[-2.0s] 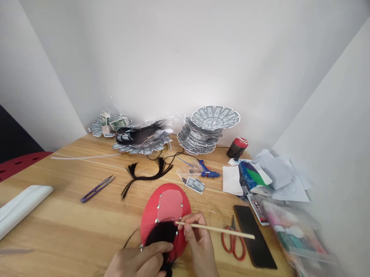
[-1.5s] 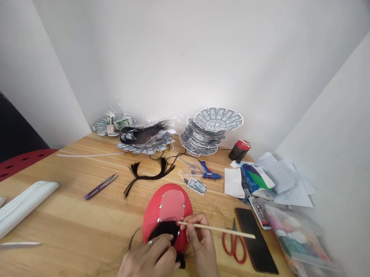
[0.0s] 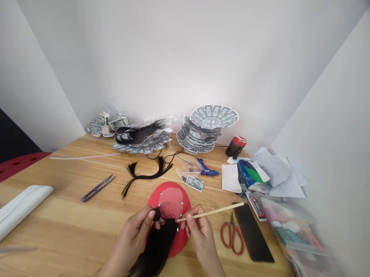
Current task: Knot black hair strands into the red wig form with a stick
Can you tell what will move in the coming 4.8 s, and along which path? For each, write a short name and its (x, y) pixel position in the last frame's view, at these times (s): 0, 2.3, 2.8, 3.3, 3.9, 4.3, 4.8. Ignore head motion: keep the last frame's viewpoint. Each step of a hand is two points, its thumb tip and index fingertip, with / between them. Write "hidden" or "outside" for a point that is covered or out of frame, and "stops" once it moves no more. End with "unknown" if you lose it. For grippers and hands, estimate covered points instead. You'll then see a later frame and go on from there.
wooden stick: (210, 212) (139, 235) (193, 239) (188, 213) (189, 190) (191, 192) (199, 194)
loose lock of black hair: (156, 215) hidden (107, 218) (164, 185) (170, 176) (170, 177) (171, 179)
right hand: (189, 211)/(185, 222) (122, 255)/(125, 241) (185, 231)/(184, 227) (174, 209)/(178, 190) (175, 177)/(173, 179) (178, 175)/(176, 180) (178, 178)/(183, 181)

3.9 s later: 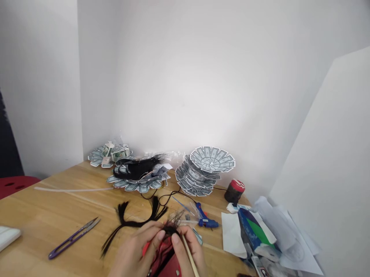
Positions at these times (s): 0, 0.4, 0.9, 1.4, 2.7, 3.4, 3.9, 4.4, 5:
wooden stick: (190, 255) (192, 259) (201, 263) (218, 252) (233, 265) (212, 263) (176, 265) (218, 272) (258, 270)
loose lock of black hair: (169, 231) (170, 233) (171, 236) (166, 230) (88, 190) (172, 249) (168, 247) (157, 239) (83, 192)
left hand: (165, 231)/(171, 235) (172, 236)/(177, 239) (173, 237)/(168, 250) (155, 227)/(144, 245) (102, 195)/(102, 210) (173, 244)/(166, 265) (164, 241)/(162, 258) (144, 226)/(134, 246) (72, 195)/(61, 215)
right hand: (176, 235)/(172, 236) (179, 234)/(176, 237) (179, 237)/(183, 239) (200, 232)/(202, 234) (217, 232)/(222, 242) (196, 238)/(201, 249) (156, 269)/(164, 238) (200, 251)/(194, 269) (239, 234)/(234, 249)

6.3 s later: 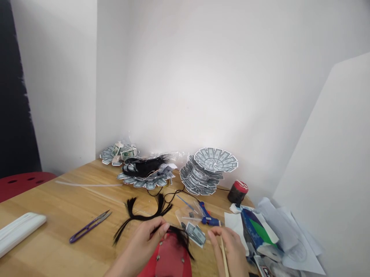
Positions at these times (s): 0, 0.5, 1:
wooden stick: (224, 254) (186, 259) (223, 256)
loose lock of black hair: (173, 230) (171, 234) (168, 224)
left hand: (168, 221)/(158, 237) (174, 228)/(167, 246) (157, 213)/(149, 230)
right hand: (213, 230)/(210, 234) (172, 237)/(167, 238) (204, 230)/(201, 246)

